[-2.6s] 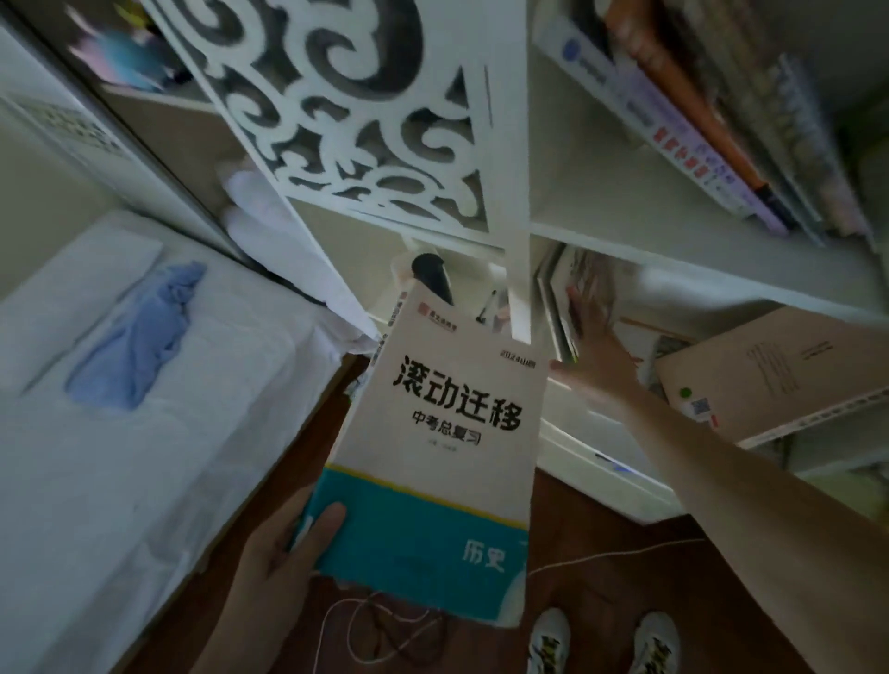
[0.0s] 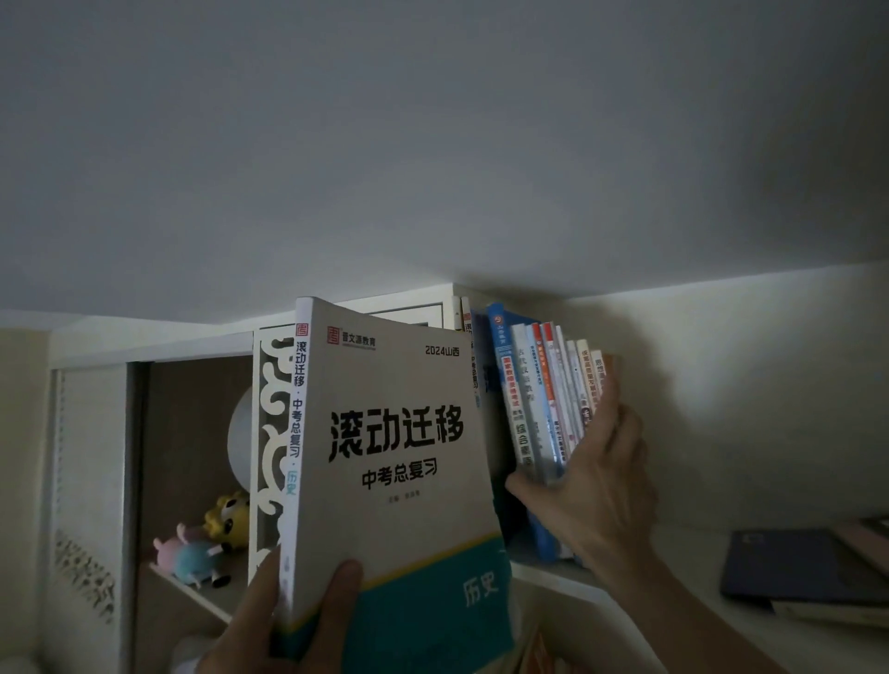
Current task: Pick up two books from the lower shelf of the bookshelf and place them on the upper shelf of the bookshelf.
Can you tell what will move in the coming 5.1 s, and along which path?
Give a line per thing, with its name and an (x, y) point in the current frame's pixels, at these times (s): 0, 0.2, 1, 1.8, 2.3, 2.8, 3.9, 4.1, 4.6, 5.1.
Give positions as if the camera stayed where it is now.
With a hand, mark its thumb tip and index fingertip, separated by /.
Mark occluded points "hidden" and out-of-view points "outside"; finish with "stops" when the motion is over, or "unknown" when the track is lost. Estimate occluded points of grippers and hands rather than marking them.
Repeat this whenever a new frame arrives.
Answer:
white and teal history workbook: hidden hidden (474, 471) (503, 419) (504, 408) (509, 406) (487, 398) (486, 399) (494, 415) (496, 423)
row of textbooks with blue book: hidden hidden (621, 435) (622, 435) (634, 434) (654, 437) (554, 408) (553, 412) (553, 428) (546, 432)

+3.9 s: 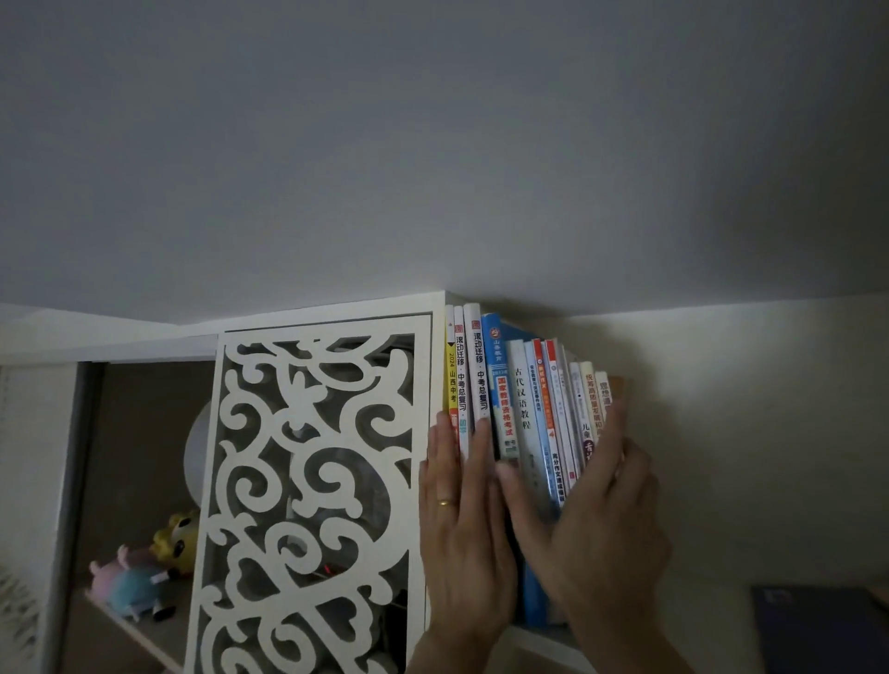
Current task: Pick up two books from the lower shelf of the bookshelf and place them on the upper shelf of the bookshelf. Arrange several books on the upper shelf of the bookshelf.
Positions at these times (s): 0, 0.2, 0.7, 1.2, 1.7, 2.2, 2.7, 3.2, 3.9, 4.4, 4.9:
white and teal history workbook: (479, 424) (477, 424) (486, 443) stops
row of textbooks with blue book: (553, 438) (551, 442) (551, 460) stops
stack of books with purple and green covers: (827, 628) (827, 628) (827, 628) (827, 628) (827, 628) outside outside outside (829, 454) (684, 494) (662, 489)
left hand: (500, 484)/(475, 428) (500, 489)/(472, 440) (521, 533)/(486, 472) (738, 597)/(710, 497) outside outside outside outside (887, 484)/(796, 452) (794, 577)/(657, 449) (808, 662)/(655, 459)
right hand: (501, 466)/(614, 408) (516, 448)/(609, 411) (558, 500)/(613, 447) (750, 574)/(766, 506) outside outside outside outside (845, 478)/(852, 394) (722, 586)/(720, 540) (711, 558)/(691, 505)

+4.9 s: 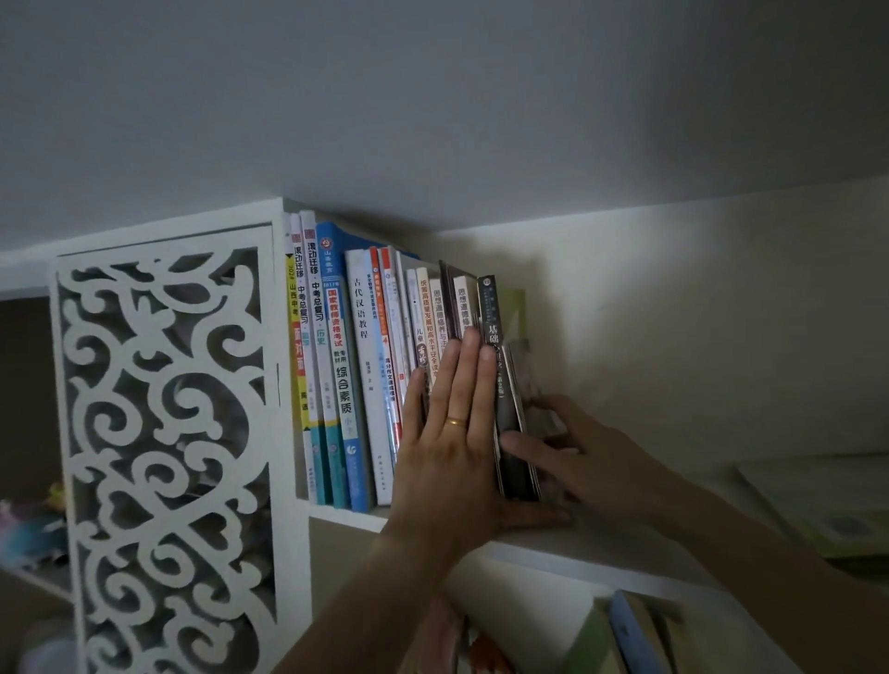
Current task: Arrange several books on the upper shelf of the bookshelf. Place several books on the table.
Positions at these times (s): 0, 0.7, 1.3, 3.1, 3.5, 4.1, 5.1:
stack of books with purple and green covers: (486, 382) (496, 383) (565, 393) (491, 389) stops
picture booklets with orange cover: hidden (492, 376) (505, 397) (394, 572) (391, 600) outside outside
picture booklets with mauve cover: hidden (536, 425) (599, 415) (518, 422) (559, 407) outside outside
left hand: (576, 504)/(482, 356) (513, 498)/(526, 440) (525, 364)/(479, 309) (376, 609)/(363, 617) (348, 631)/(338, 604) outside/(311, 644) outside
right hand: (505, 433)/(516, 395) (512, 394)/(522, 392) (545, 437)/(571, 390) (494, 475)/(517, 413) (554, 449)/(565, 437) outside outside

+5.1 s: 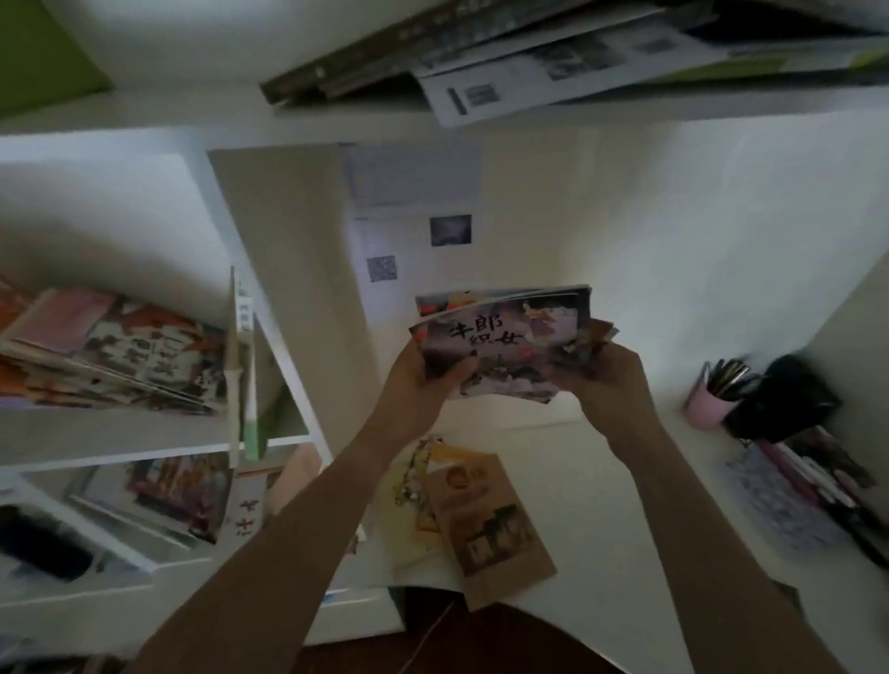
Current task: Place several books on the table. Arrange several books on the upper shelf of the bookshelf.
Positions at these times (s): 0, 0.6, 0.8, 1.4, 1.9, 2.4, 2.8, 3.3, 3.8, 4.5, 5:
picture booklets with orange cover: (511, 338) (507, 356) (506, 433) (507, 503) (603, 519) hidden hidden hidden hidden hidden hidden
picture booklets with mauve cover: (503, 347) (507, 361) (506, 439) (510, 510) (606, 525) (769, 614) (761, 612) (774, 619) hidden hidden hidden
stack of thin books with colorful spines: (514, 31) (514, 31) (514, 31) (514, 31) (514, 31) (514, 31) (514, 31) (514, 31) (514, 31) (514, 31) outside
left hand: (468, 361)/(453, 335) (479, 379)/(477, 357) (485, 454)/(475, 434) (480, 530)/(474, 494) (579, 550)/(563, 509) (736, 637)/(713, 606) (730, 622)/(713, 587) (692, 596)/(666, 558) (445, 361)/(448, 314) outside outside
right hand: (543, 370)/(548, 348) (535, 381)/(534, 358) (533, 453)/(534, 432) (518, 526)/(519, 501) (616, 558)/(632, 538) (807, 663)/(809, 651) (786, 657)/(805, 647) (736, 620)/(760, 604) (474, 367)/(469, 329) (622, 80)/outside (687, 30)/outside

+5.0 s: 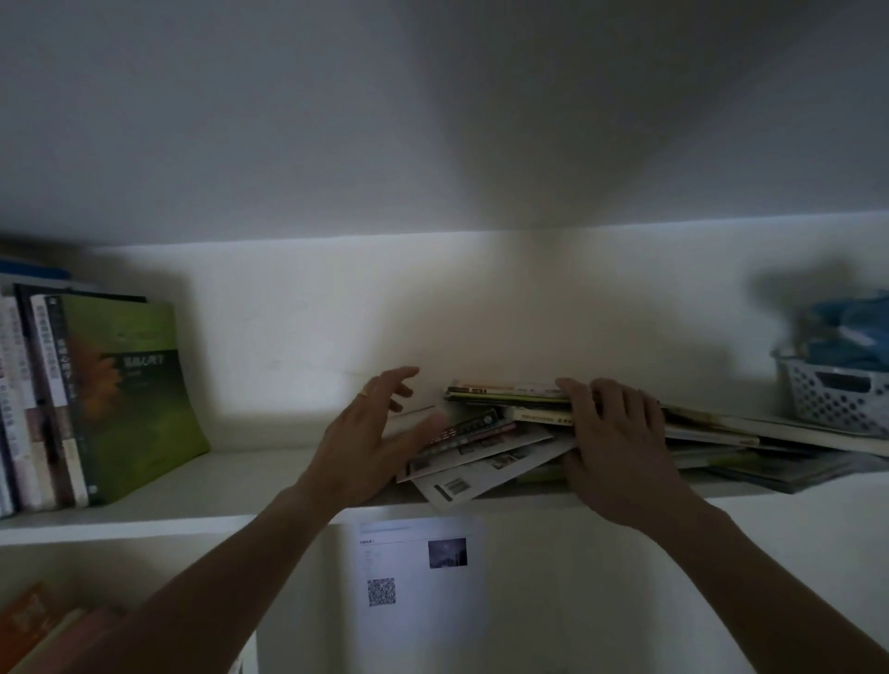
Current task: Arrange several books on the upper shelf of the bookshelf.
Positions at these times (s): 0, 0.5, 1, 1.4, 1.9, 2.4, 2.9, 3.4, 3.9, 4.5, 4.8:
stack of thin books with colorful spines: (542, 410) (578, 408) (552, 381) (354, 352) (267, 320) (292, 452) (319, 454) (297, 419) (272, 339) (181, 328) (231, 373)
left hand: (439, 416)/(422, 368) (556, 406)/(538, 370) (509, 375)/(505, 346) (321, 367)/(315, 333) (206, 362)/(206, 298) (250, 481)/(265, 413) (276, 483)/(290, 411) (317, 447)/(278, 372) (266, 363)/(223, 349) (191, 356)/(155, 332) (216, 456)/(174, 365)
right hand: (576, 452)/(570, 394) (619, 426)/(594, 377) (590, 394)/(576, 350) (411, 337)/(394, 315) (352, 282)/(312, 274) (354, 453)/(363, 417) (381, 465)/(352, 401) (366, 407)/(366, 371) (299, 318)/(389, 358) (134, 315)/(223, 285) (205, 378)/(301, 347)

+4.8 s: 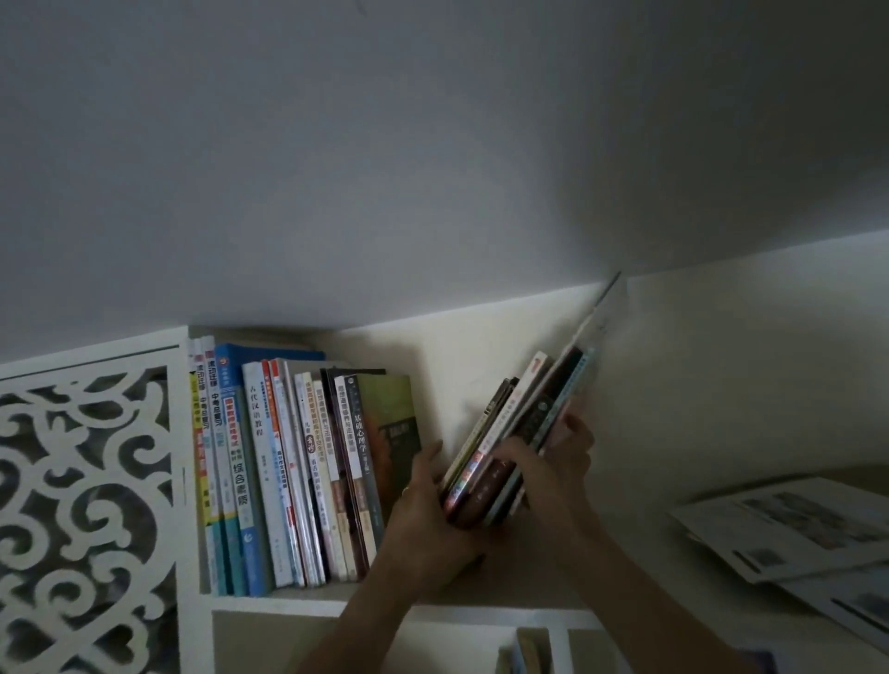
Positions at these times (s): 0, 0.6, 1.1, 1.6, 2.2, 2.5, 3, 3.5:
stack of thin books with colorful spines: (511, 442) (414, 420) (407, 429) (385, 442) (397, 454) (399, 454) (405, 462) (394, 464)
left hand: (510, 534)/(446, 434) (468, 498)/(374, 427) (464, 507)/(387, 445) (457, 516)/(369, 442) (431, 554)/(372, 476) (420, 542)/(399, 476) (411, 570)/(381, 501) (421, 568)/(404, 524)
right hand: (495, 449)/(560, 408) (375, 434)/(431, 408) (393, 431)/(424, 392) (363, 469)/(406, 419) (404, 531)/(431, 472) (421, 526)/(431, 473) (411, 537)/(431, 473) (401, 521)/(412, 473)

